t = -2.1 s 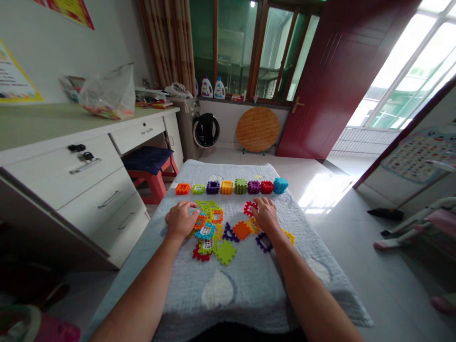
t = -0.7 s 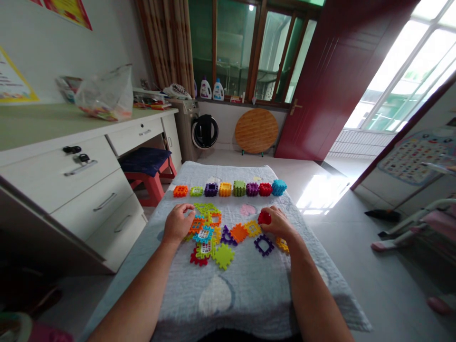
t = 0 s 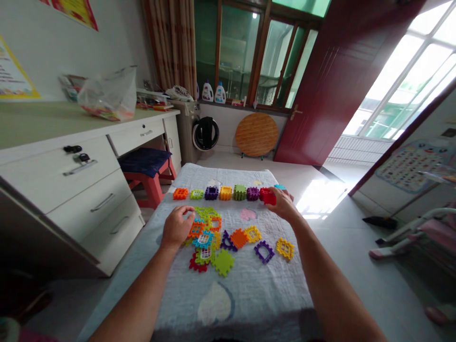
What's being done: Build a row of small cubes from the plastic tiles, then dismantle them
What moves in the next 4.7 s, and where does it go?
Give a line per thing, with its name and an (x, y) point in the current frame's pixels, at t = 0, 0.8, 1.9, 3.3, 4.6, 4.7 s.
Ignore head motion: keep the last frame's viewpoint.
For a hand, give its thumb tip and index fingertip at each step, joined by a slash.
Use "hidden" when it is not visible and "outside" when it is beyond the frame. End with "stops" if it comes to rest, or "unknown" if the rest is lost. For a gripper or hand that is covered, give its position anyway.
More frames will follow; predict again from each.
red square tile: (269, 199) (266, 190) stops
yellow square frame tile: (252, 234) (252, 234) (256, 224) stops
yellow square frame tile: (285, 249) (285, 249) (285, 249) (277, 229) (257, 221) (257, 221)
left hand: (192, 213)/(194, 211) (193, 213)/(194, 211) (193, 217)/(194, 214) (199, 219)/(197, 216) (199, 222)/(199, 219) (199, 221)/(199, 220)
right hand: (268, 205)/(267, 191) (270, 195)/(263, 182) (259, 221)/(262, 220) (277, 226)/(276, 231) (253, 224)/(260, 219) (253, 224)/(260, 220)

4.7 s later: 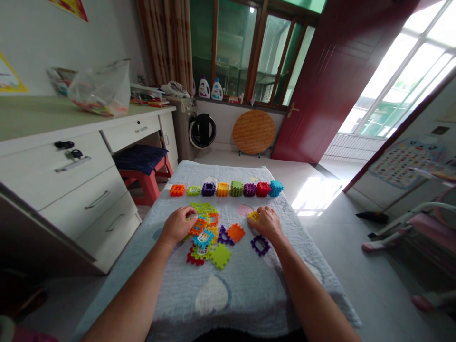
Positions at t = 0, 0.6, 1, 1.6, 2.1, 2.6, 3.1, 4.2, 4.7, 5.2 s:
yellow square frame tile: (253, 218) (229, 184) (222, 184) (222, 186) hidden hidden hidden hidden hidden hidden
yellow square frame tile: (254, 216) (229, 184) (223, 183) stops
orange square frame tile: (197, 226) (197, 226) (197, 226) (197, 226) (196, 222) (192, 212) (191, 211) (185, 214) (182, 215) (217, 208)
orange square frame tile: (212, 219) (212, 219) (212, 219) (212, 219) (212, 219) (212, 219) (219, 219) (241, 212) (237, 209) (234, 212)
left hand: (196, 216)/(196, 215) (195, 216)/(196, 214) (195, 216)/(196, 213) (194, 216)/(196, 214) (203, 231)/(203, 216) (198, 215)/(199, 206) (195, 213)/(197, 202) (187, 216)/(187, 207) (188, 217)/(184, 207) (218, 213)/(223, 200)
right hand: (250, 218)/(257, 214) (228, 192)/(229, 181) (223, 190)/(222, 181) (223, 191)/(221, 176) (248, 214)/(245, 208) (247, 214)/(243, 210) (231, 224)/(220, 220) (239, 217)/(242, 206) (240, 215)/(238, 202) (247, 206)/(248, 197)

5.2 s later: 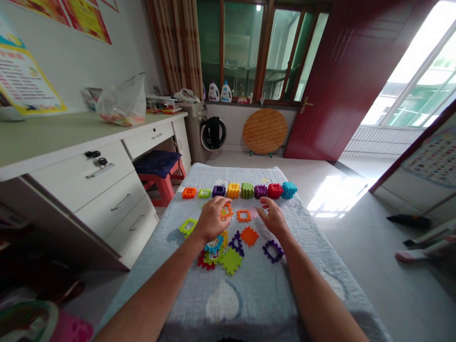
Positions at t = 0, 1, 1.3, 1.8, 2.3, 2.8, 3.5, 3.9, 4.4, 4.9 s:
orange square frame tile: (227, 212) (247, 215) (240, 209) (188, 188) stops
orange square frame tile: (244, 216) (248, 216) (240, 211) (189, 190) (191, 189) (192, 190) hidden hidden hidden hidden
solid orange square tile: (249, 237) (249, 237) (249, 237) (249, 237) (249, 237) (249, 237) (249, 237) (249, 237) (254, 229) (263, 213)
left hand: (228, 217)/(232, 203) (245, 221)/(249, 212) (238, 218)/(245, 204) (183, 195)/(191, 184) (185, 195)/(193, 186) (186, 197)/(195, 187) (202, 210)/(209, 198) (198, 221)/(200, 216) (199, 223)/(202, 218) (202, 231)/(205, 217)
right hand: (258, 209)/(259, 200) (268, 211)/(264, 206) (268, 212)/(264, 206) (267, 212)/(263, 207) (267, 212)/(263, 208) (267, 212)/(263, 208) (266, 213)/(263, 209) (259, 216)/(256, 211) (250, 239)/(250, 230) (260, 212)/(261, 214)

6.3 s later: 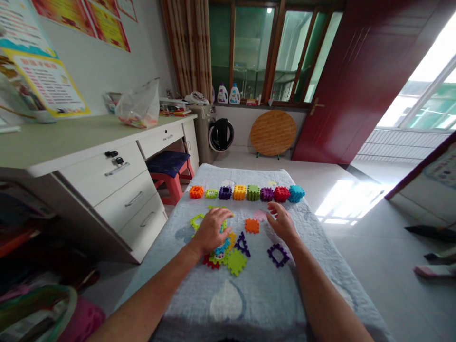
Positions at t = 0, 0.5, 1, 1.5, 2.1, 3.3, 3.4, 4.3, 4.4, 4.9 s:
solid orange square tile: (252, 226) (255, 226) (252, 224) (197, 188) stops
green triangle tile: (225, 212) (225, 212) (225, 212) (225, 212) (225, 212) (247, 221) (250, 222) (261, 219) (265, 218) (270, 215)
green triangle tile: (215, 210) (215, 210) (215, 210) (215, 210) (215, 210) (242, 218) (246, 224) (265, 221) (268, 225) (279, 238)
blue square frame tile: (213, 225) (213, 225) (213, 225) (213, 225) (213, 225) hidden hidden (222, 226) (216, 224) (196, 215)
left hand: (229, 228)/(234, 219) (253, 234)/(254, 226) (253, 233)/(256, 221) (193, 193)/(200, 184) (191, 193)/(200, 184) (241, 219)/(246, 216) (244, 218)/(251, 211) (222, 226)/(229, 219) (217, 220)/(222, 215) (194, 210)/(197, 206)
right hand: (268, 215)/(267, 206) (270, 216)/(267, 211) (270, 217)/(267, 213) (269, 217)/(266, 214) (269, 218)/(266, 214) (254, 227)/(249, 214) (254, 227)/(248, 218) (263, 223)/(257, 217) (267, 221)/(261, 212) (272, 218)/(265, 214)

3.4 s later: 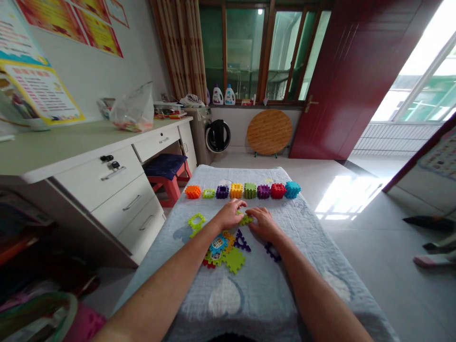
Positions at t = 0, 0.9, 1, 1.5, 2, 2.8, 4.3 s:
green triangle tile: (247, 219) (257, 216) (261, 214) (266, 211) (275, 212) (282, 220) (279, 220)
green triangle tile: (243, 221) (261, 218) (264, 221) (276, 233) (279, 227) (284, 230) (283, 231)
blue square frame tile: hidden (218, 224) (212, 222) (193, 214) (187, 232) (184, 233) hidden
left hand: (241, 216)/(248, 208) (219, 224)/(225, 217) (213, 218)/(218, 213) (190, 210)/(193, 206) (191, 212)/(193, 209) (192, 215)/(191, 215) (198, 219)/(194, 215)
right hand: (251, 224)/(244, 215) (260, 219)/(254, 214) (264, 217)/(257, 209) (268, 214)/(262, 211) (275, 207)/(273, 208) (283, 214)/(280, 215) (285, 221)/(278, 215)

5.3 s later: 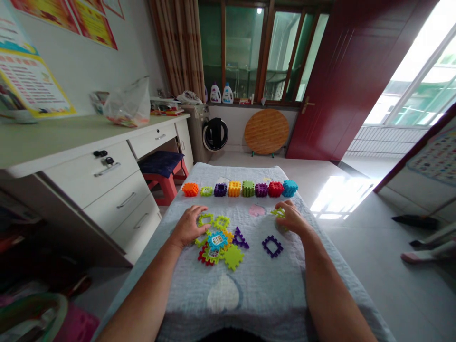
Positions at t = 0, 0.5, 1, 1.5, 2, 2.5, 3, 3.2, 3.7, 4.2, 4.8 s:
green square frame tile: (205, 220) (205, 217) (220, 223) (218, 210) (208, 217) (214, 207) (208, 216) (208, 216) (226, 216) (229, 217) (211, 204)
green square frame tile: (222, 222) (222, 222) (222, 222) (219, 212) (226, 219) (226, 219) (226, 219) (226, 219) (226, 219) (229, 220) (212, 206)
left hand: (208, 224)/(209, 210) (207, 221)/(208, 209) (216, 228)/(226, 217) (218, 218)/(223, 203) (204, 225)/(211, 213) (215, 213)/(218, 201) (203, 222)/(211, 206) (204, 222)/(213, 208) (221, 224)/(230, 212) (224, 226)/(228, 219) (212, 212)/(214, 202)

